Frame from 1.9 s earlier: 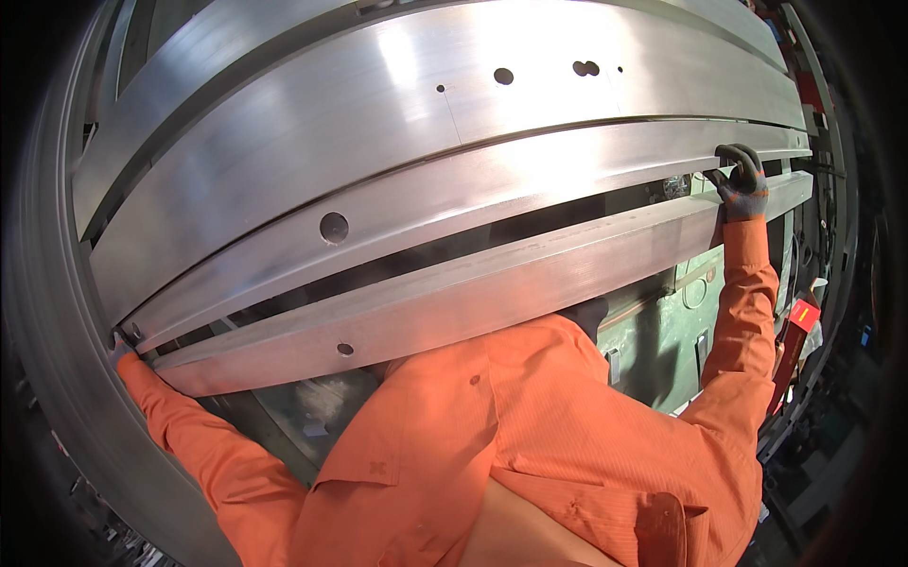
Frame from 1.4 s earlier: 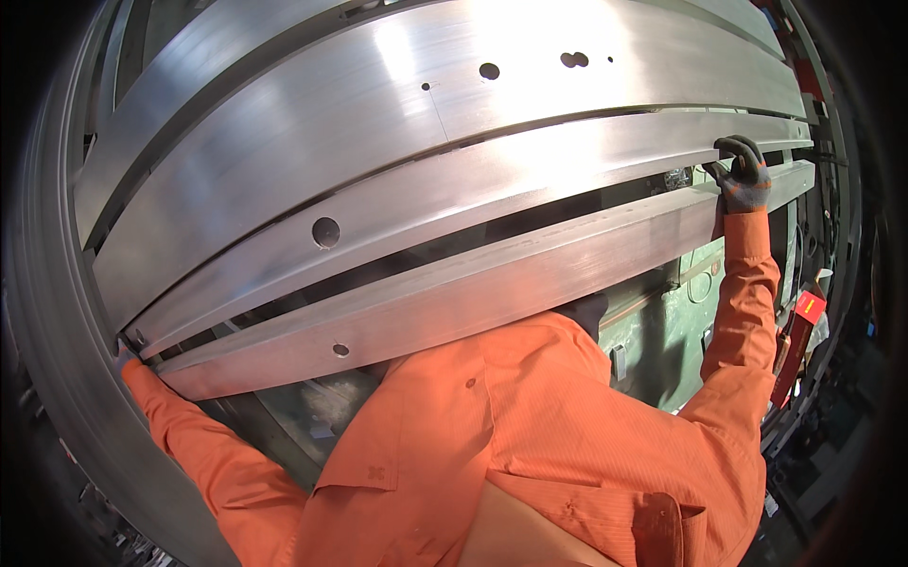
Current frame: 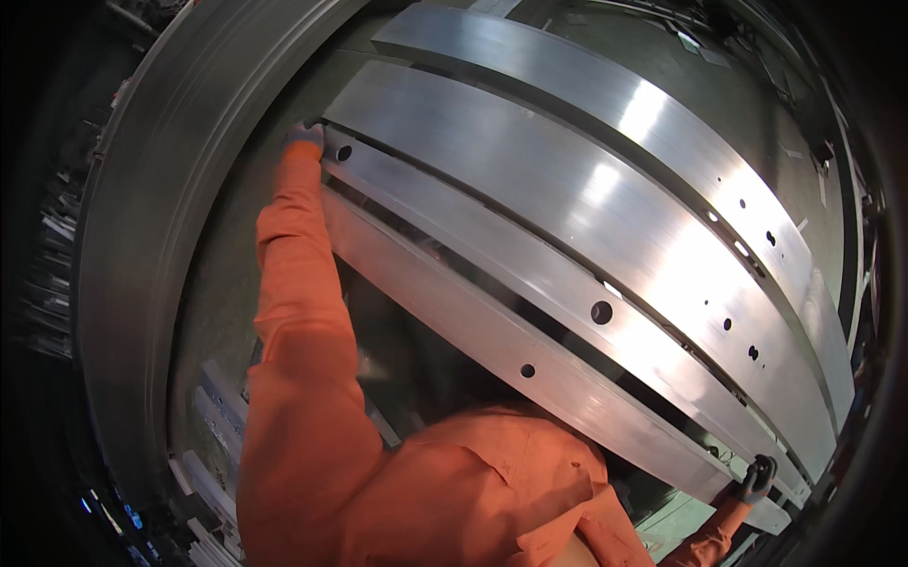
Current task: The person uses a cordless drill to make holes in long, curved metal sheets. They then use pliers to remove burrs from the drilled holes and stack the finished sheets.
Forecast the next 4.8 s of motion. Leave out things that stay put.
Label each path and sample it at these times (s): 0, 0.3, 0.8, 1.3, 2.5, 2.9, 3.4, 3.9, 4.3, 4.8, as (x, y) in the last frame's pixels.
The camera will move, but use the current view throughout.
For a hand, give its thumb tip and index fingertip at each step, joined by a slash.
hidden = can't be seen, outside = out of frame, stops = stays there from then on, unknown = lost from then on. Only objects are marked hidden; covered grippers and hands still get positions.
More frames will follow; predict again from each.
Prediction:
narrow metal profile with large round holes: (657, 360) (651, 356) (604, 337) (660, 357) stops
wide metal profile with lock holes: (698, 303) (698, 303) (698, 303) (706, 290) (711, 276) (706, 275) (702, 290) stops
left hand: (313, 123)/(298, 122) (295, 109)/(284, 111) (297, 95)/(283, 100) (319, 78)/(302, 85) (323, 61)/(302, 70) (324, 63)/(302, 74) (316, 74)/(293, 86) (323, 76)/(295, 97) (301, 91)/(279, 109) (289, 99)/(276, 114)
right hand: (756, 464)/(761, 455) (762, 447)/(766, 447) (759, 408)/(778, 385) (762, 405)/(780, 384) (795, 329)/(790, 328) (791, 318)/(792, 314) (790, 325)/(786, 325) (791, 330)/(787, 330) (794, 324)/(793, 320) (788, 329)/(794, 321)

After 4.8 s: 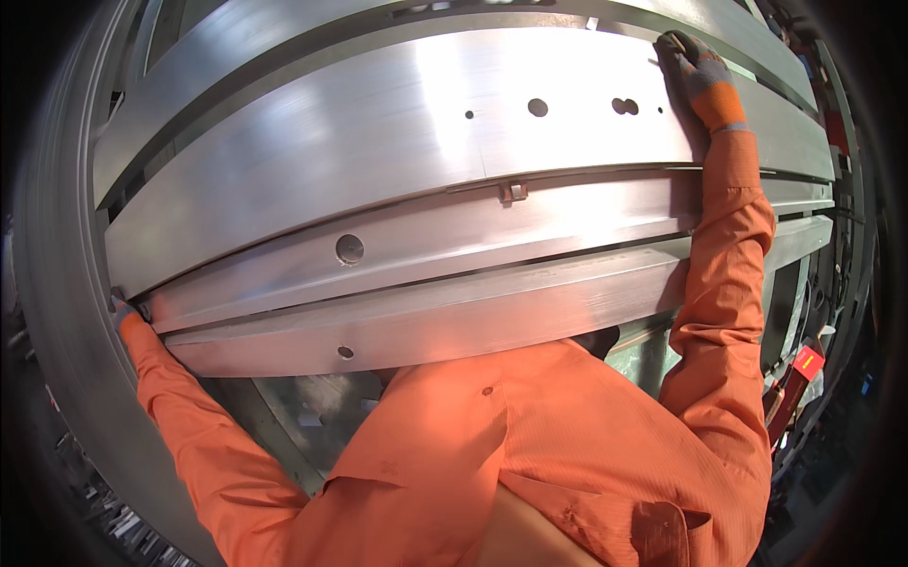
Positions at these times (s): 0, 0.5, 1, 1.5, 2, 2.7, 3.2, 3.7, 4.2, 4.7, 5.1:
narrow metal profile with large round holes: (485, 220) (485, 220) (563, 179) (558, 182) (555, 195) (564, 196) (560, 192) (563, 198) stops
wide metal profile with lock holes: (467, 108) (512, 97) (584, 79) (571, 87) (563, 104) (583, 104) (577, 99) (577, 104) stops
left hand: (108, 287)/(115, 302) (124, 308)/(124, 317) (146, 290)/(143, 293) (139, 294)/(129, 299) (144, 302)/(131, 311) (141, 300)/(136, 310) (142, 300)/(128, 307) (141, 303)/(132, 310) (140, 298)/(126, 302) (141, 305)/(125, 306) (138, 308)/(125, 305)
right hand: (669, 47)/(671, 34) (660, 43)/(661, 43) (683, 46)/(679, 59) (669, 44)/(666, 57) (669, 49)/(660, 52) (672, 52)/(668, 50) (664, 43)/(661, 54) (667, 49)/(663, 49) stops

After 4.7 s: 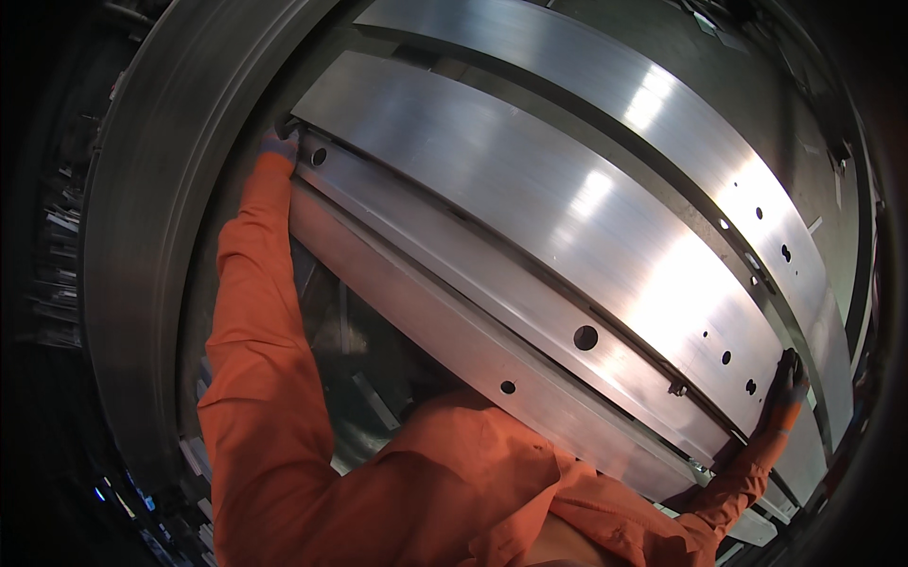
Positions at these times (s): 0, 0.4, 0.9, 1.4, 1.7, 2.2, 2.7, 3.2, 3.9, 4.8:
wide metal profile with lock holes: (701, 326) (700, 327) (702, 327) (700, 328) (701, 327) (704, 325) (707, 327) (708, 322) (691, 308) (694, 310)
right hand: (791, 357)/(789, 351) (790, 359)/(790, 350) (790, 359)/(789, 351) (790, 360)/(790, 352) (789, 358)/(790, 350) (792, 361)/(792, 351) (792, 359)/(791, 352) (789, 358)/(790, 351) (609, 176)/(614, 175) (623, 180)/(627, 177)

